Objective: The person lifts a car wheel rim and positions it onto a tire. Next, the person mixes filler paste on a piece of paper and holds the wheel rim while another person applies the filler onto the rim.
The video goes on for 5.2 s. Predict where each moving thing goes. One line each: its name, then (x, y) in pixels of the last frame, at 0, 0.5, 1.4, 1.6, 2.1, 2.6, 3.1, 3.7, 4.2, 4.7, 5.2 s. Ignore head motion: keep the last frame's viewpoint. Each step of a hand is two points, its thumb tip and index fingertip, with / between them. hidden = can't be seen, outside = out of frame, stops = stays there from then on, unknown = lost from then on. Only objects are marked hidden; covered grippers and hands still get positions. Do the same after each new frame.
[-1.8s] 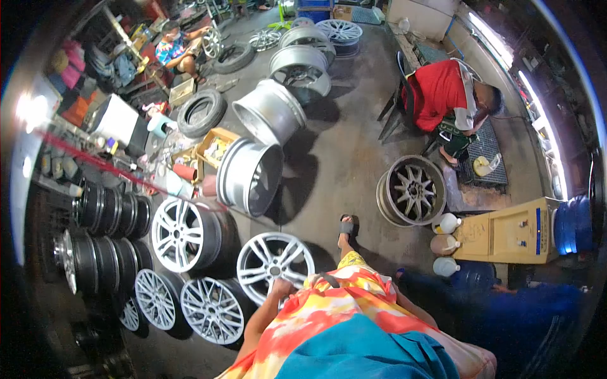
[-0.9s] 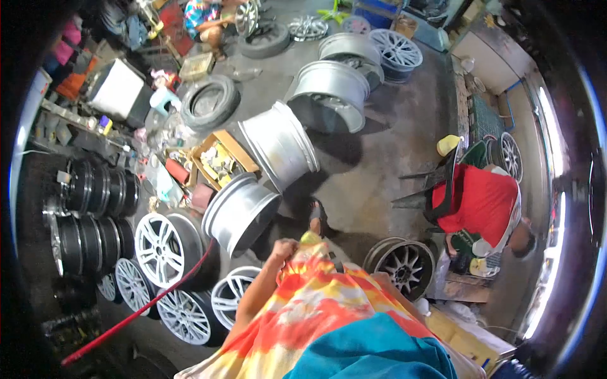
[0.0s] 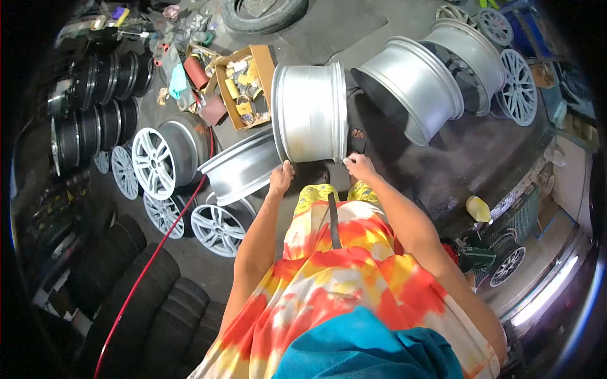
silver wheel rim: (309, 113) (306, 111) (301, 81) (302, 73) (311, 51) (320, 37) (310, 34) (304, 31) (308, 28) (329, 20) (327, 18)
left hand: (288, 157)/(292, 168) (277, 134)/(274, 140) (266, 95)/(265, 97) (267, 84)/(264, 89) (264, 38)/(265, 45) (273, 18)/(274, 29) (269, 22)/(269, 36) (267, 22)/(270, 39) (272, 10)/(278, 26) outside outside
right hand: (345, 157)/(347, 162) (341, 130)/(347, 133) (340, 59)/(343, 69) (342, 79)/(344, 87) (339, 40)/(342, 46) (339, 7)/(345, 13) (333, 6)/(338, 13) (332, 6)/(338, 12) (338, 3)/(344, 15) (360, 7)/(361, 19) (371, 4)/(379, 19)

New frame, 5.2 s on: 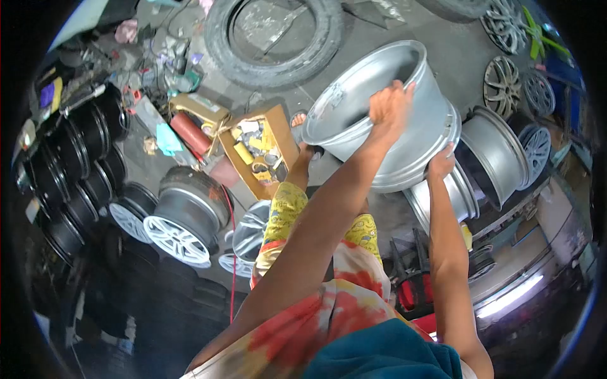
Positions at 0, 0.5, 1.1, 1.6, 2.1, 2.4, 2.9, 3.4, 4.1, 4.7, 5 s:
silver wheel rim: (384, 116) (381, 108) (408, 112) (423, 120) (423, 118) (425, 119) (407, 109) (392, 114) (394, 127) (398, 127) (397, 120)
left hand: (412, 83)/(397, 92) (416, 71)/(405, 81) (416, 73)/(395, 78) (410, 74)/(384, 78) (408, 68)/(380, 86) (414, 67)/(389, 84) (413, 102)/(406, 106) (377, 145)/(369, 143) (310, 156)/(291, 160) (304, 149)/(290, 153) (305, 143)/(293, 143)
right hand: (451, 140)/(447, 148) (455, 132)/(452, 142) (453, 136)/(446, 141) (450, 137)/(443, 144) (447, 138)/(439, 147) (451, 137)/(442, 145) (456, 149)/(446, 154) (452, 157)/(448, 163) (446, 167)/(438, 171) (445, 162)/(437, 166) (443, 150)/(434, 156)

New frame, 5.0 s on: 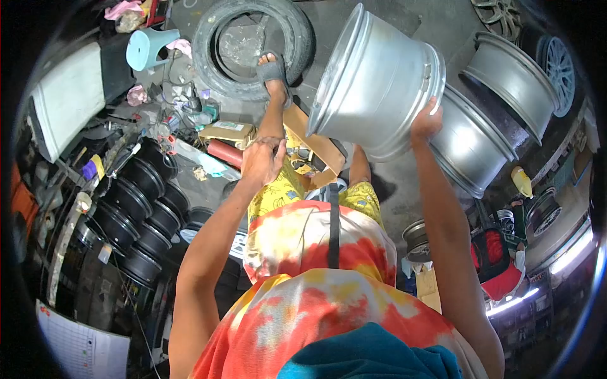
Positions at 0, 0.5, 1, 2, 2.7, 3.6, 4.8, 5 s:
silver wheel rim: (377, 83) (375, 82) (372, 81) (385, 83) (388, 82) (384, 74) (294, 110) (255, 119)
left hand: (284, 141)/(278, 143) (283, 139)/(279, 142) (284, 143)/(280, 146) (289, 135)/(282, 137) (321, 125)/(312, 129) (341, 65)/(340, 70) (246, 131)/(256, 126) (207, 143)/(221, 139)
right hand: (434, 95)/(432, 104) (434, 94)/(435, 101) (437, 94)/(436, 102) (437, 94)/(434, 102) (436, 96)/(433, 103) (420, 84)/(418, 91) (363, 118)/(377, 117) (327, 117)/(353, 109)

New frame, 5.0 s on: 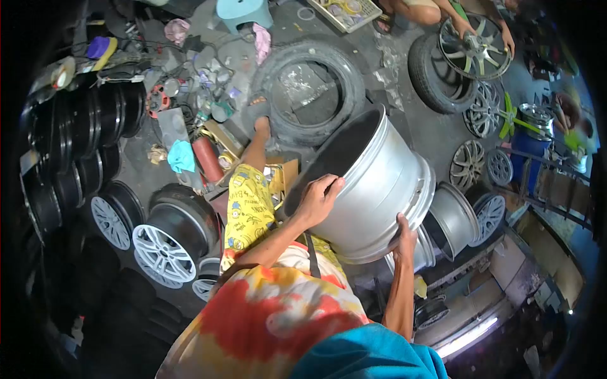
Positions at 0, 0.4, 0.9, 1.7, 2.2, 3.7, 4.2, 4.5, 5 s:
silver wheel rim: (362, 185) (344, 119) (325, 105) (335, 106) (342, 122) stops
left hand: (341, 180)/(339, 181) (313, 123)/(310, 126) (274, 70)/(275, 78) unknown
right hand: (401, 212)/(399, 211) (382, 162)/(377, 160) (348, 112)/(352, 128) (349, 112)/(358, 138) (315, 147)/(324, 160) (213, 12)/(217, 10) (210, 15)/(215, 11) (216, 15)/(218, 13) (194, 35)/(191, 37)

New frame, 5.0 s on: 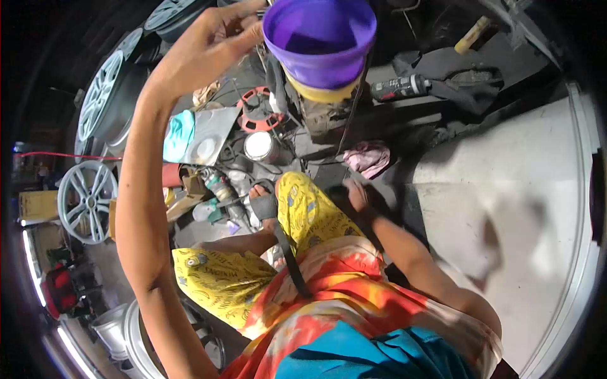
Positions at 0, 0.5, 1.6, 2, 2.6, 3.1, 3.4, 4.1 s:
left hand: (283, 25)/(295, 2) (282, 32)/(292, 19) (491, 237)/(477, 223) (492, 181)/(485, 172) (438, 191)/(445, 177) (311, 315)/(329, 294) (291, 319)/(301, 289) outside/(316, 377)
right hand: (344, 188)/(344, 180) (322, 183)/(336, 164) (348, 235)/(350, 229) (349, 239)/(351, 235) (349, 239)/(351, 233) (343, 192)/(346, 187) (329, 204)/(334, 203) (354, 232)/(359, 231)

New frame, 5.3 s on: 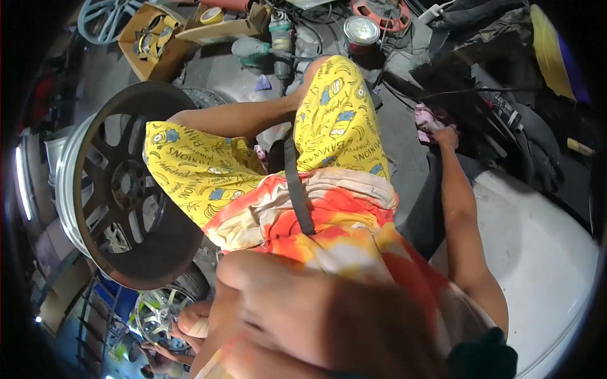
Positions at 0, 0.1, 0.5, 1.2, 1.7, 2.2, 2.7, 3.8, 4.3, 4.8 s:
silver wheel rim: (131, 185) (131, 185) (131, 185) (131, 185) (125, 196) (125, 187) (129, 185) (118, 198) (115, 202) (113, 204)
crumpled pink rag: (430, 123) (431, 122) (407, 99) (436, 125) (422, 136) (422, 136) hidden hidden hidden hidden
left hand: (260, 371)/outside (124, 212)/(185, 252) (187, 195)/(206, 217) (164, 191)/(178, 197) (91, 265)/(92, 272) (83, 246)/(89, 257) (67, 250)/(81, 248) (93, 294)/(109, 274) (150, 280)/(149, 287) (137, 281)/(135, 285)
right hand: (427, 121)/(449, 120) (426, 123)/(450, 121) (408, 100)/(417, 99) (417, 131)/(428, 126) (212, 116)/(204, 116) (262, 158)/(260, 149) (276, 173)/(277, 166) (284, 162)/(289, 156) (341, 46)/(344, 45) (208, 85)/(221, 81)

